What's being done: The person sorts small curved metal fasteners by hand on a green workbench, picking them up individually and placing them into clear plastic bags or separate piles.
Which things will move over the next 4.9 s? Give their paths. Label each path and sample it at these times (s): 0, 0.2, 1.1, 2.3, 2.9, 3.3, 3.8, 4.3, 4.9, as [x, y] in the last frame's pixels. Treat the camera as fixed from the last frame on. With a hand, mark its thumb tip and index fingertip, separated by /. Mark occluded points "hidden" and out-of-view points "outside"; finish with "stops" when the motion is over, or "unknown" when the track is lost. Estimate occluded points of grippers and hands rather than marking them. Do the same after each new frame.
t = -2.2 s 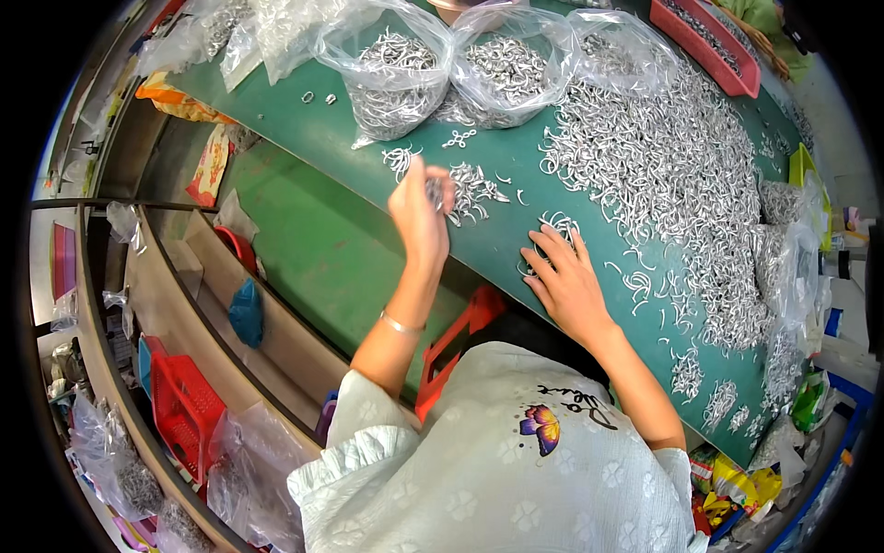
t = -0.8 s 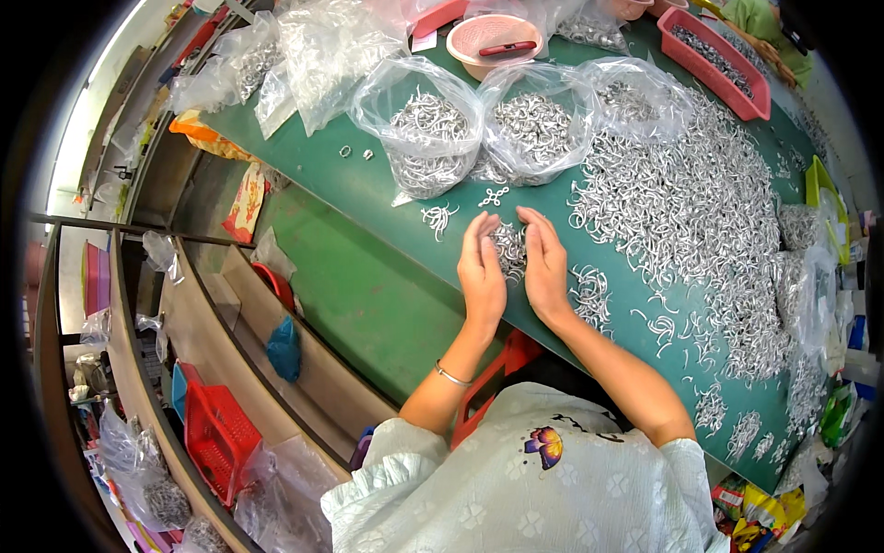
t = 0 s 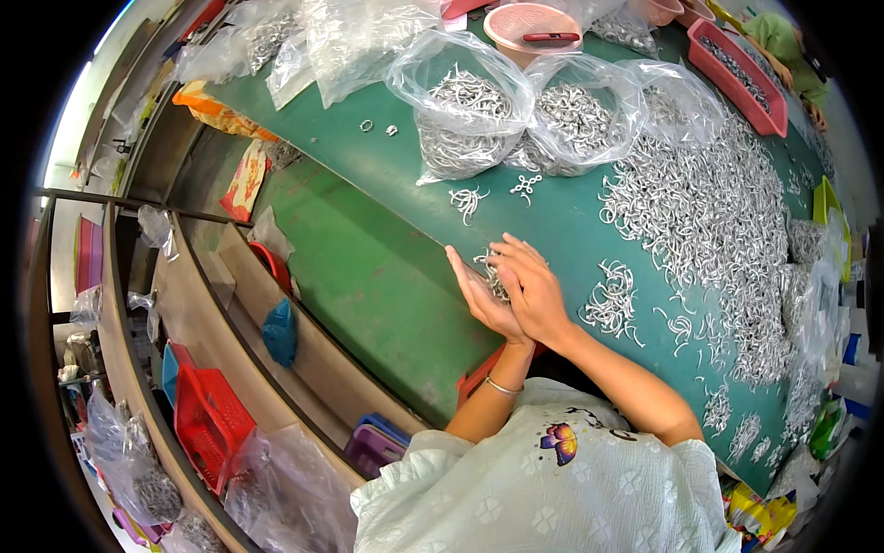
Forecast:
bunch of short silver fasteners: [495, 276] [492, 282] [517, 281] hidden hidden hidden hidden hidden hidden
bunch of long curved silver fasteners: [610, 301] [610, 301] [610, 301] [610, 301] [610, 301] [610, 301] [610, 306] [576, 302] [583, 287]
left hand: [471, 278]/[455, 248] [477, 279]/[462, 250] [495, 264]/[487, 240] [476, 241]/[464, 225] [576, 104]/[579, 99] [580, 240]/[596, 232] [540, 329]/[514, 296] [461, 192]/[458, 174] [566, 281]/[566, 255]
right hand: [500, 269]/[492, 259] [500, 276]/[486, 270] [520, 254]/[496, 255] [534, 239]/[530, 222] [646, 275]/[632, 259] [623, 316]/[632, 269] [594, 330]/[609, 276] [552, 314]/[561, 272] [576, 301]/[584, 250]

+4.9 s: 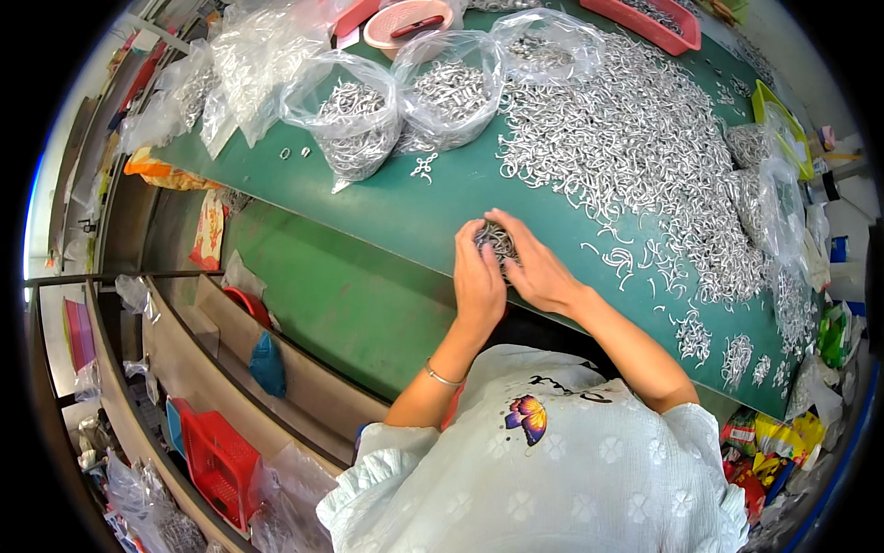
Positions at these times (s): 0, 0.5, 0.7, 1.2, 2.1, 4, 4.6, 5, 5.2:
bunch of long curved silver fasteners: [496, 245] [486, 267] [476, 274] [485, 290] [340, 75] hidden hidden hidden hidden
left hand: [486, 245]/[480, 221] [452, 284]/[418, 263] [457, 287]/[425, 264] [467, 284]/[437, 263] [300, 66]/[303, 48] [622, 305]/[634, 288] [628, 294]/[644, 282] [656, 310]/[683, 307] [647, 303]/[675, 302]
right hand: [501, 262]/[495, 212] [483, 293]/[466, 256] [478, 278]/[469, 266] [478, 265]/[471, 279] [352, 24]/[322, 55] [681, 316]/[689, 305] [673, 362]/[708, 331] [659, 358]/[695, 324] [660, 358]/[691, 325]

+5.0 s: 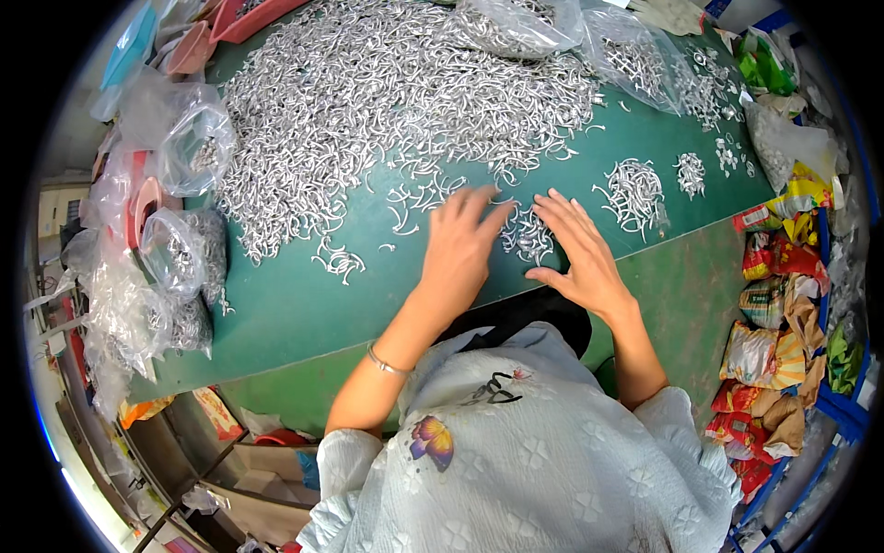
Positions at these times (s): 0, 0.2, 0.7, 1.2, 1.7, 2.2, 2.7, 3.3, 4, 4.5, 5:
bunch of small silver hooks: [528, 232] [527, 234] [523, 238] [500, 237] [495, 252] [493, 260] [487, 311] [480, 331] [486, 67] hidden hidden
left hand: [477, 235]/[505, 205] [464, 235]/[494, 206] [452, 240]/[456, 225] [508, 279]/[544, 284] [494, 253]/[553, 267] [495, 255]/[551, 259] [492, 279]/[524, 274] [486, 297]/[503, 305] [456, 55]/[476, 40] outside [598, 126]/[616, 124]
right hand: [529, 273]/[537, 207] [529, 272]/[534, 213] [514, 271]/[514, 211] [497, 258]/[482, 210] [509, 257]/[485, 226] [507, 288]/[474, 254] [480, 330]/[453, 290] [514, 333]/[496, 313] [564, 229]/[566, 210] [558, 225]/[556, 211] [685, 212]/[699, 188]

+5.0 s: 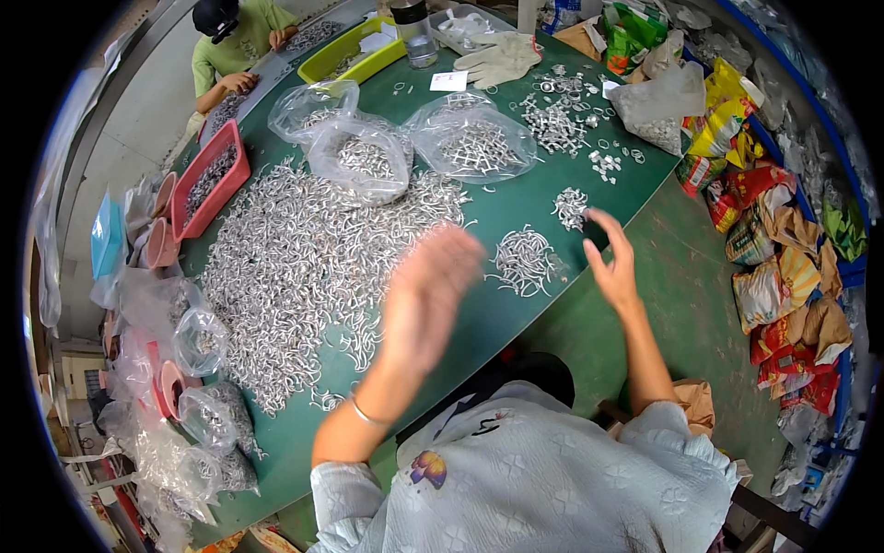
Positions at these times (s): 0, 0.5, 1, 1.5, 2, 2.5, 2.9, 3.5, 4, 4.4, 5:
small bunch of tiny silver fasteners: [570, 209] [569, 219] [581, 262] [582, 295] [550, 357] [363, 231] [345, 158] hidden hidden hidden hidden
bunch of thin curved silver fasteners: [524, 260] [524, 260] [524, 260] [524, 260] [524, 260] [524, 260] [524, 260] [524, 260] [512, 273] [508, 290] [510, 295]
left hand: [437, 247]/[458, 231] [576, 290]/[599, 292] [561, 262]/[586, 246] [575, 274]/[589, 265] [553, 330]/[561, 330] [352, 212]/[360, 200] [320, 144]/[332, 135] [449, 277]/[479, 262] [528, 314]/[562, 312] [515, 303]/[560, 295] [512, 307]/[562, 298]
right hand: [585, 243]/[587, 216] [558, 233]/[546, 214] [575, 274]/[568, 262] [586, 294]/[586, 292] [587, 231]/[579, 229] [575, 224]/[570, 223] [578, 223]/[572, 225] [557, 255]/[556, 219] [521, 309]/[487, 263] [513, 317]/[491, 295] [512, 264]/[483, 259]

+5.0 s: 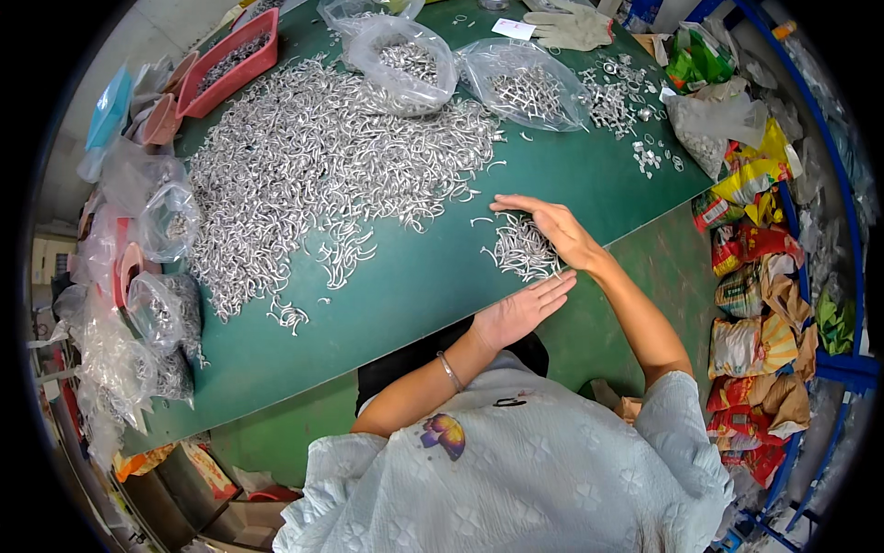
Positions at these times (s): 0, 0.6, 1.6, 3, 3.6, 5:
bunch of thin curved silver fasteners: [524, 246] [526, 247] [517, 246] [517, 246] [517, 246] [513, 276]
right hand: [534, 215]/[500, 204] [521, 205]/[495, 206] [538, 264]/[533, 260] [267, 354]/[258, 353] [552, 208]/[535, 186] [518, 292]/[497, 275]

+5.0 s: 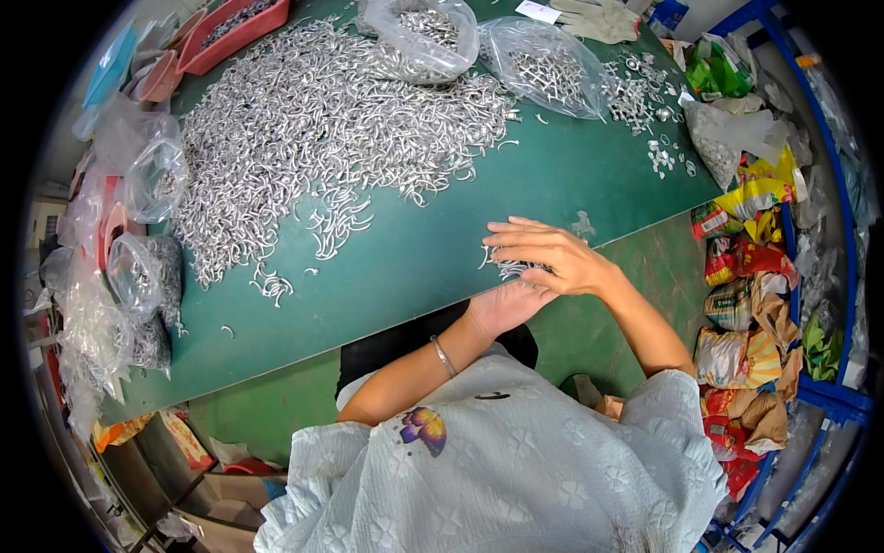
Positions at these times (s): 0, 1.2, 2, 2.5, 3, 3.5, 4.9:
bunch of thin curved silver fasteners: [515, 261] [512, 295] [522, 300] [533, 305] outside outside hidden
left hand: [507, 245]/[543, 235] [506, 261]/[529, 254] [523, 264]/[551, 264] [545, 251]/[577, 257] outside outside outside/[310, 1]
right hand: [518, 279]/[497, 258] [510, 301]/[494, 291] [533, 326]/[501, 305] [537, 321]/[519, 303] outside outside outside

